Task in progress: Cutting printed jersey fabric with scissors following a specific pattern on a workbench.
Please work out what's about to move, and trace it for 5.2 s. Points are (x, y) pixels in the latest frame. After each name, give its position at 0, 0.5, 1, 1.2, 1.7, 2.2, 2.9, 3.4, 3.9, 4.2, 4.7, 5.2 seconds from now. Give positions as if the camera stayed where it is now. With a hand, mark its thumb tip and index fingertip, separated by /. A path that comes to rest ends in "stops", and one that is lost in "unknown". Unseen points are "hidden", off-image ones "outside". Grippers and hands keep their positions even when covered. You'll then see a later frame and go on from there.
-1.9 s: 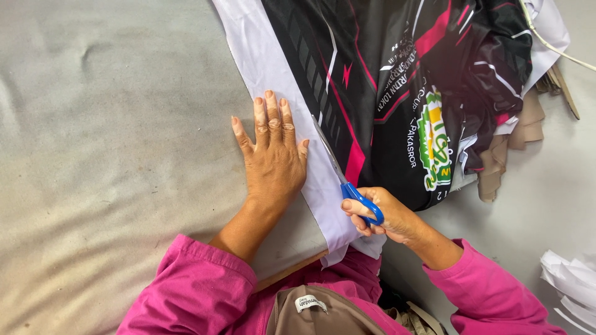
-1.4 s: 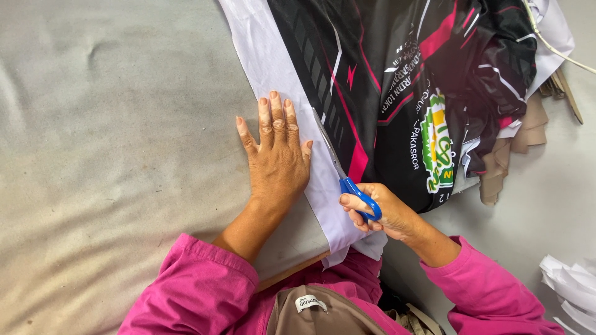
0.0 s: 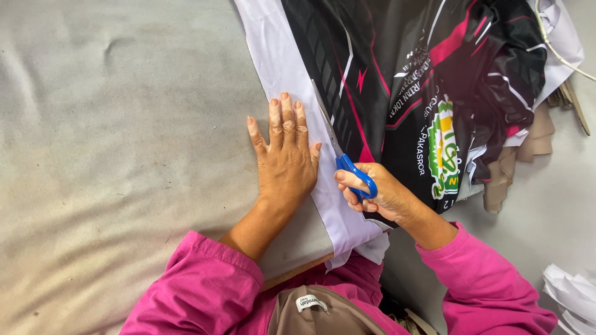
blue-handled scissors: (340, 155) (337, 147) (334, 139) (332, 135) (329, 127) (325, 117) (321, 108) (316, 98) (403, 182) (404, 224) (387, 240) (465, 281)
black and pink printed jersey fabric: (421, 97) (421, 97) (421, 97) (421, 97) (421, 97) (421, 97) (421, 97) (421, 97) (421, 97) (421, 97) (421, 97) (415, 85)
white fabric strip: hidden (313, 128) (315, 128) (315, 127) (315, 127) (315, 126) (314, 126) (314, 128) (311, 128) (287, 122) (287, 122) (324, 142)
right hand: (335, 170)/(339, 187) (332, 162)/(337, 178) (329, 153)/(335, 172) (326, 150)/(332, 168) (323, 143)/(329, 162) (318, 131)/(324, 151) (314, 124)/(321, 143) (311, 114)/(317, 135) (383, 204)/(386, 204) (377, 234)/(393, 230) (374, 256)/(382, 246) (430, 293)/(434, 294)

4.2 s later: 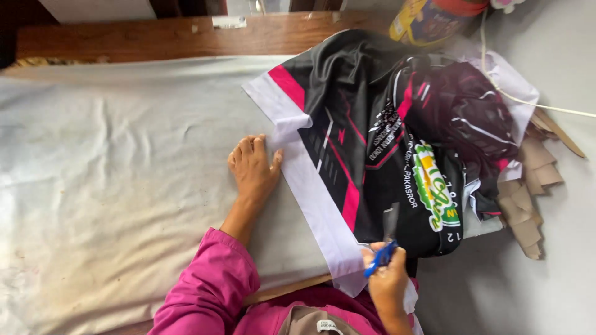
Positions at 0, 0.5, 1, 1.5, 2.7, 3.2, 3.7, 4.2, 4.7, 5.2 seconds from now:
blue-handled scissors: (387, 244) (377, 263) (466, 307) (407, 240) (455, 267) (401, 247) (371, 273) (351, 260) (346, 250) (341, 245)
black and pink printed jersey fabric: (396, 135) (396, 135) (402, 139) (382, 140) (390, 162) (390, 163) (383, 165) (373, 160) stops
white fabric strip: (300, 172) (300, 172) (332, 190) (262, 181) (282, 212) (279, 210) (282, 217) (278, 209) stops
left hand: (279, 153)/(263, 139) (287, 159)/(290, 158) (276, 113)/(270, 114) (212, 150)/(200, 141) (252, 175)/(242, 168) (230, 181)/(227, 169) (253, 176)/(252, 171) (296, 233)/(296, 227) (288, 227)/(291, 224) (289, 227)/(291, 223)
right hand: (363, 253)/(378, 250) (366, 278)/(374, 269) (429, 320)/(434, 322) (398, 254)/(412, 249) (440, 268)/(445, 274) (407, 257)/(410, 262) (367, 301)/(370, 294) (353, 284)/(364, 287) (351, 274)/(360, 275) (345, 268)/(354, 270)

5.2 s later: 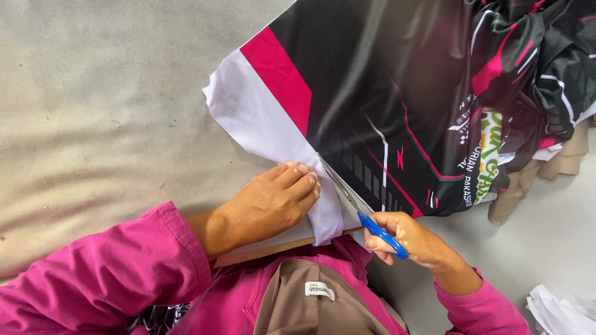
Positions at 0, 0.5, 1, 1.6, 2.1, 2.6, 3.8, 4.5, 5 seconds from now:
blue-handled scissors: (361, 212) (361, 209) (358, 204) (354, 197) (349, 190) (343, 184) (332, 172) (324, 164) (318, 153)
white fabric strip: (274, 138) (272, 135) (271, 132) (270, 133) (270, 132) (270, 132) (283, 146) stops
left hand: (313, 192)/(316, 185) (312, 190)/(313, 183) (311, 188)/(313, 182) (311, 190)/(314, 182) (309, 189)/(313, 181) (308, 188)/(312, 181) (281, 133)/(234, 64) stops
right hand: (365, 245)/(371, 245) (363, 240)/(372, 242) (359, 236)/(364, 235) (353, 230)/(363, 230) (348, 222)/(358, 225) (344, 215)/(351, 220) (336, 205)/(348, 207) (327, 196)/(340, 199) (320, 187)/(338, 190)

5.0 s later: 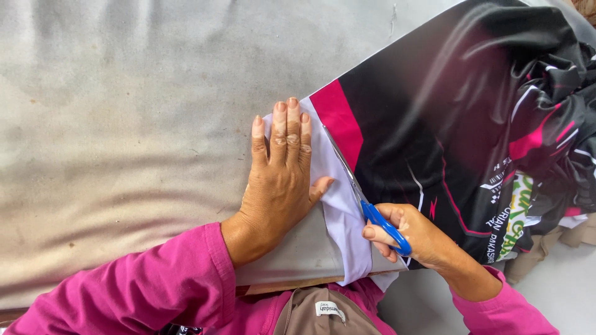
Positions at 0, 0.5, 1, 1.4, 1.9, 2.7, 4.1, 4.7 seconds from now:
blue-handled scissors: (362, 199) (358, 192) (354, 187) (351, 179) (385, 187) (457, 303) (445, 310) (505, 230)
black and pink printed jersey fabric: (463, 135) (463, 135) (463, 135) (463, 135) (463, 135) (463, 135) hidden (421, 215)
white fabric strip: (335, 191) (334, 187) (332, 186) (333, 187) (337, 199) (419, 298) hidden hidden
left hand: (331, 177)/(307, 114) (332, 177)/(307, 114) (331, 177)/(307, 114) (330, 178)/(307, 113) (330, 181)/(311, 121) (407, 297)/(434, 276) unknown
right hand: (362, 232)/(379, 238) (358, 225)/(375, 232) (352, 217)/(368, 225) (346, 209)/(363, 217) (373, 224)/(379, 231) (438, 332)/outside outside/(431, 331) (510, 253)/(538, 252)

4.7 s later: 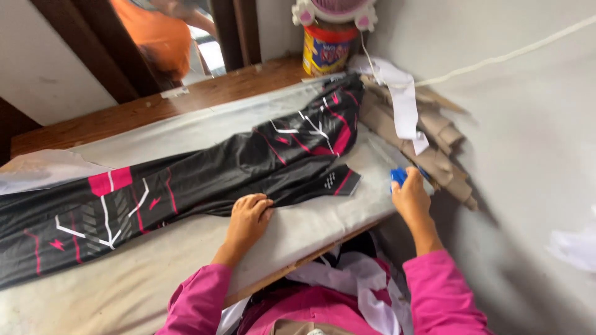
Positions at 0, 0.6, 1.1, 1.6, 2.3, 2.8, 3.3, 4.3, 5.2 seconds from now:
black and pink printed jersey fabric: (196, 181) (190, 183) (193, 187) (189, 197) (94, 32) (156, 166) (170, 178) (177, 200) (185, 179)
left hand: (272, 210)/(271, 204) (269, 209)/(269, 207) (185, 192)/(187, 177) (78, 219)/(77, 229) outside (95, 242)/(96, 225) (134, 257)/(137, 257) (154, 271)/(133, 268) (156, 272)/(142, 285)
right hand: (396, 183)/(408, 169) (311, 193)/(314, 191) (326, 221)/(318, 214) (340, 165)/(334, 158) outside (251, 150)/(240, 137) (316, 155)/(313, 157) (301, 229)/(309, 216) (331, 145)/(340, 139)

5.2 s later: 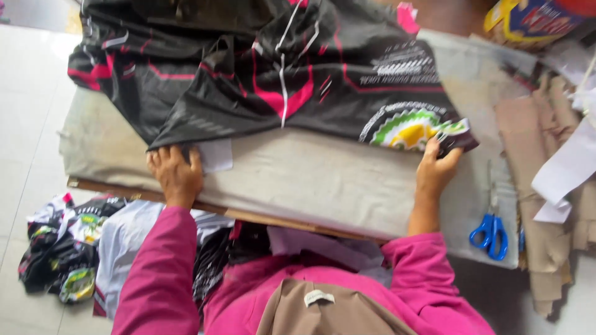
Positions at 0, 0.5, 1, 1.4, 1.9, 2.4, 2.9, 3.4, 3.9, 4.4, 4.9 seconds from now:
black and pink printed jersey fabric: (265, 74) (260, 113) (261, 112) (243, 74) (254, 65) (258, 68) (281, 103) (278, 117) outside (292, 40) (295, 68)
left hand: (195, 151)/(180, 154) (189, 151)/(176, 147) (189, 152)/(176, 146) (194, 154)/(177, 148) (195, 149)/(176, 146) (198, 149)/(178, 146) (224, 140)/(241, 152) (167, 78)/(156, 52) outside (185, 79)/(196, 94) (204, 170)/(198, 153)
right hand: (436, 139)/(452, 139) (427, 143)/(440, 140) (409, 148)/(436, 147) (440, 156)/(448, 156) (424, 154)/(431, 159) (435, 170)/(453, 157) (474, 295)/(478, 277) (538, 206)/(551, 159) outside (505, 86)/(505, 84) (371, 193)/(373, 183)

